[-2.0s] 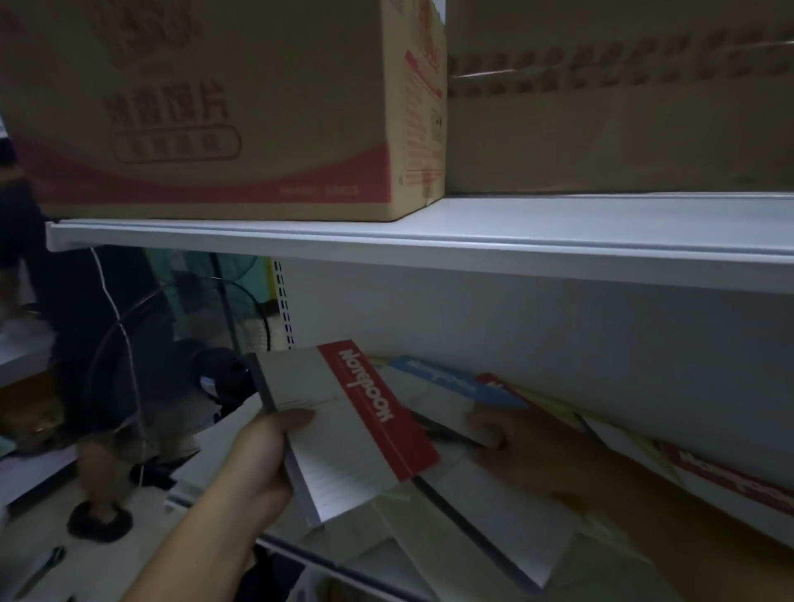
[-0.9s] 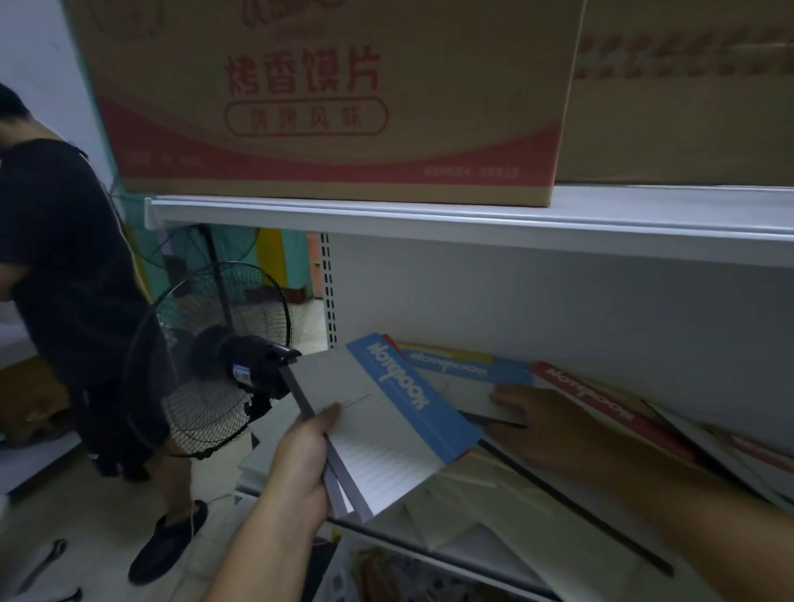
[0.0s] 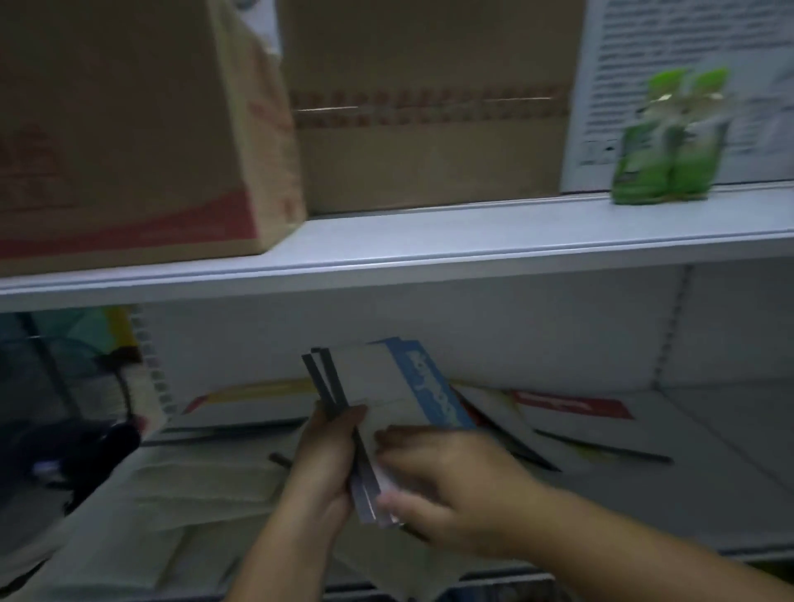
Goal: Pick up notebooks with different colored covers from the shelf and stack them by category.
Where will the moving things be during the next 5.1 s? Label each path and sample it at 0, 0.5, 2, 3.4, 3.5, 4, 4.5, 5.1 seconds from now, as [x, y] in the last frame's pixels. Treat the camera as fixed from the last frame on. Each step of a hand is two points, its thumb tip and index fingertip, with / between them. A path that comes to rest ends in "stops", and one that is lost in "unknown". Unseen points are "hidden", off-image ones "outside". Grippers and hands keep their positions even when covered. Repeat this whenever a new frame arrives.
blue-striped notebook: [399, 416] outside outside hidden hidden hidden hidden hidden
red-striped notebook: [589, 425] [589, 425] [589, 425] [589, 425] [589, 425] [564, 419] [524, 393] [398, 402]
yellow-striped notebook: hidden hidden hidden [605, 422] [605, 422] [605, 422] [605, 422] [530, 408]
left hand: [369, 413]/[377, 396] [711, 421]/[767, 456] outside [705, 374]/[651, 347] [644, 392]/[591, 359] [575, 443]/[530, 399] [530, 389]/[523, 398] [409, 377]/[405, 366]
right hand: [373, 490]/[371, 448] outside outside outside/[757, 361] [750, 429]/[701, 378] [635, 466]/[590, 419] [610, 401]/[591, 397] [501, 440]/[523, 449]

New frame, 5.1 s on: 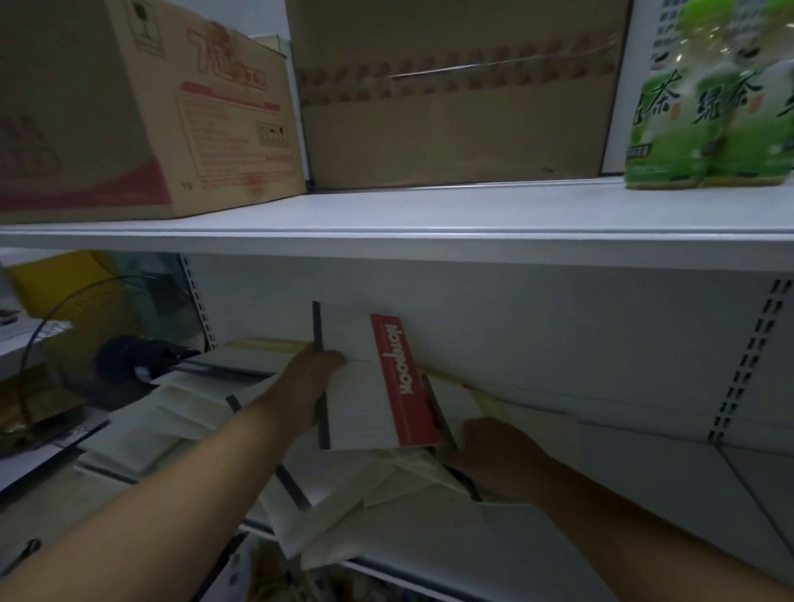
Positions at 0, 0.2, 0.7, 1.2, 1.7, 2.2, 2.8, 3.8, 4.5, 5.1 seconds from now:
red-striped notebook: [375, 381] [354, 390] [314, 393] [187, 440] [176, 430] [382, 399] hidden hidden hidden hidden
yellow-striped notebook: [471, 416] [467, 414] [330, 385] [235, 422] [229, 420] [412, 407] hidden hidden hidden hidden
yellow-striped notebook: [310, 462] [310, 462] [310, 462] [339, 425] [355, 403] [451, 407] outside outside outside outside
left hand: [349, 355]/[356, 345] [347, 370]/[347, 349] [306, 369]/[307, 356] [182, 395]/[180, 379] [181, 383]/[190, 378] [395, 341]/[404, 358] outside outside outside outside
right hand: [425, 440]/[463, 457] [444, 421]/[474, 449] [312, 408]/[305, 404] [361, 409]/[370, 399] [383, 382]/[376, 378] [498, 432]/[480, 415] outside outside outside outside

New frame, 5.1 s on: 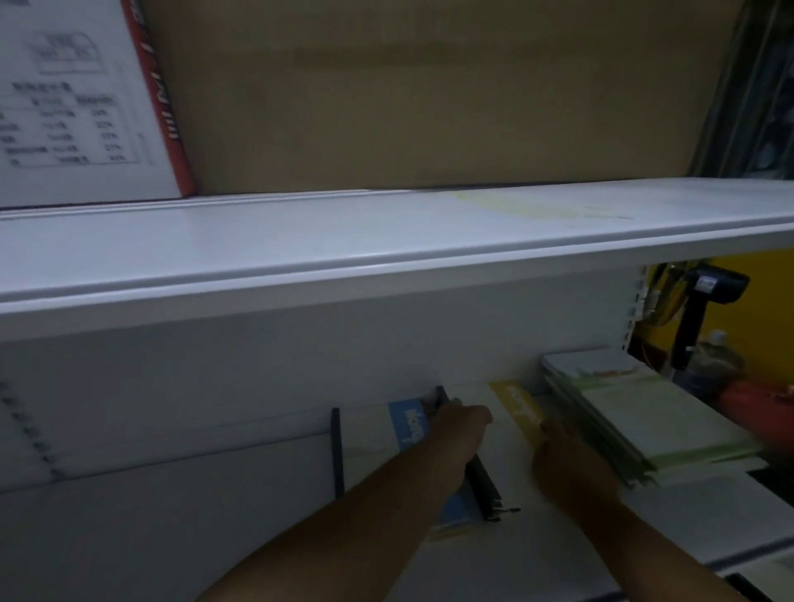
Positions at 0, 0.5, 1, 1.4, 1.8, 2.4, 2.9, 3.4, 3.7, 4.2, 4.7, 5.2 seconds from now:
left hand: [486, 413]/[455, 402] outside unknown
right hand: [552, 440]/[546, 427] [164, 451]/[211, 424] outside outside outside outside outside outside outside outside outside outside

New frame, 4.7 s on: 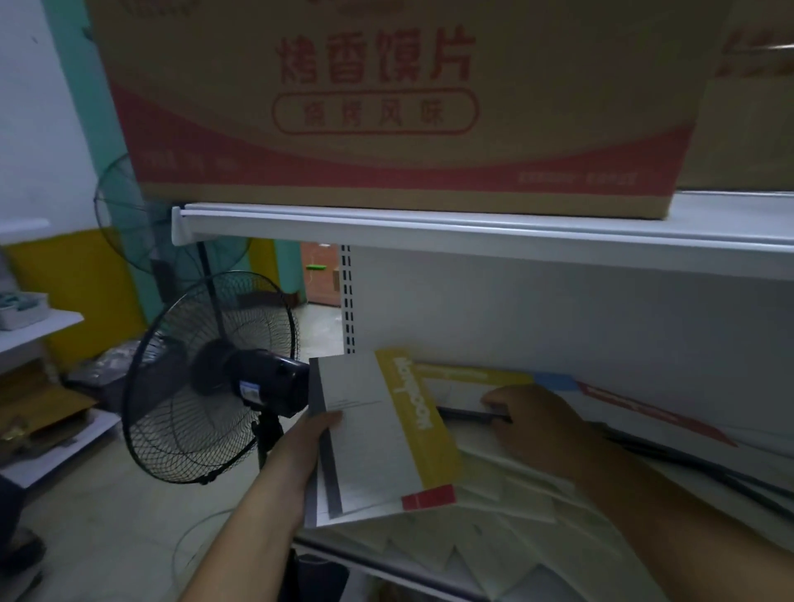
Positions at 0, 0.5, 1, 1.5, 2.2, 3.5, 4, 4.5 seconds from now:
red-striped notebook: [378, 453] [377, 434] hidden hidden hidden hidden hidden hidden
yellow-striped notebook: [471, 391] [491, 336] [655, 441] outside outside outside outside hidden
left hand: [339, 412]/[348, 406] [337, 387]/[343, 359] [641, 439]/[642, 416] outside outside outside outside outside
right hand: [489, 409]/[478, 413] [537, 347]/[539, 366] [667, 493]/[639, 487] outside unknown

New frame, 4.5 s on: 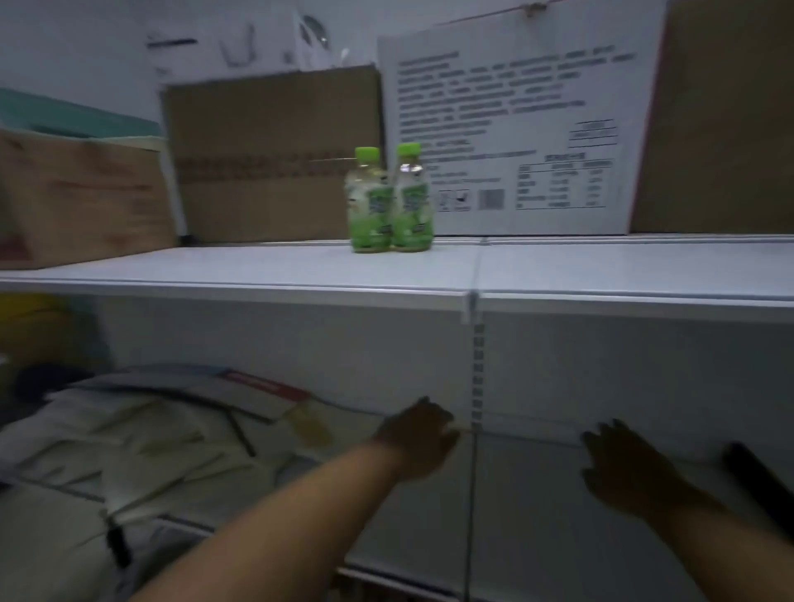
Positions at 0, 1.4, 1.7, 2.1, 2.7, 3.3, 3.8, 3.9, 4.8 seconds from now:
blue-striped notebook: [176, 382] [176, 382] [184, 386] [167, 361] [156, 389] [142, 365] [113, 398] [114, 401] hidden
red-striped notebook: [263, 395] [263, 395] [263, 395] [263, 395] [250, 398] [143, 374] [112, 386] [113, 389] [164, 439]
blue-striped notebook: hidden hidden hidden hidden hidden [134, 373] [144, 375] [146, 376] [11, 371]
left hand: [457, 428]/[451, 407] [84, 395]/[96, 373] [78, 385]/[98, 376] [83, 358]/[97, 364] [86, 380]/[97, 366] [101, 389]/[107, 358] [61, 376]/[66, 361] [58, 376]/[66, 362] [41, 377]/[50, 373]
right hand: [583, 458]/[585, 422] [138, 396]/[145, 376] [157, 401]/[167, 385] [110, 379]/[113, 372] [198, 396]/[213, 388] [83, 347]/[84, 352] [163, 403]/[179, 384] [166, 398]/[183, 382] outside/[18, 410]

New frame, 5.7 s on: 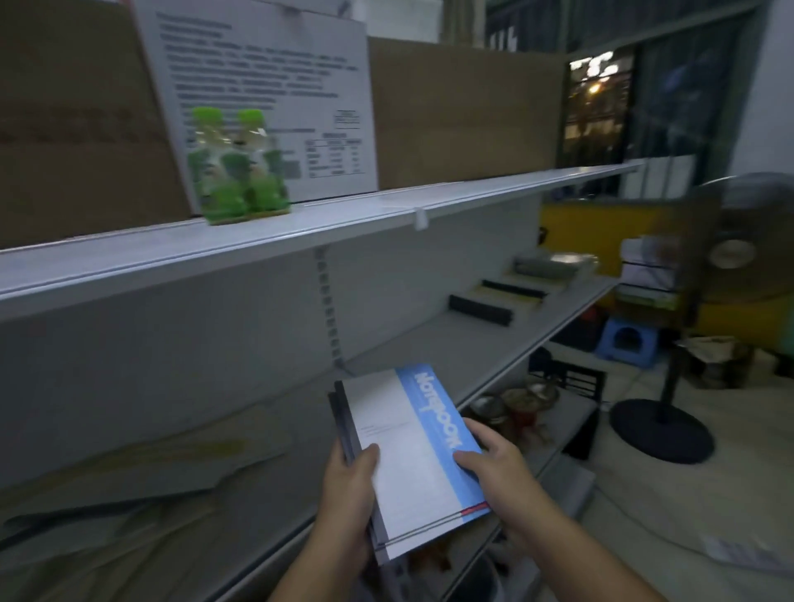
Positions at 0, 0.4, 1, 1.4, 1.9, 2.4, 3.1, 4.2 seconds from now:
red-striped notebook: [416, 472] [507, 401] hidden hidden hidden hidden hidden hidden
blue-striped notebook: [413, 453] [510, 383] [533, 323] [514, 292] [501, 295] [498, 296] hidden hidden
left hand: [373, 447]/[372, 428] [480, 387]/[487, 384] [508, 331]/[511, 323] [500, 302]/[500, 299] [486, 300]/[470, 301] [474, 292]/[463, 296] [136, 479]/[68, 465] outside
right hand: [455, 457]/[446, 426] [547, 390]/[533, 361] [572, 321]/[555, 310] [542, 290]/[530, 289] [514, 294]/[507, 289] [515, 289]/[508, 292] [275, 458]/[226, 444] outside

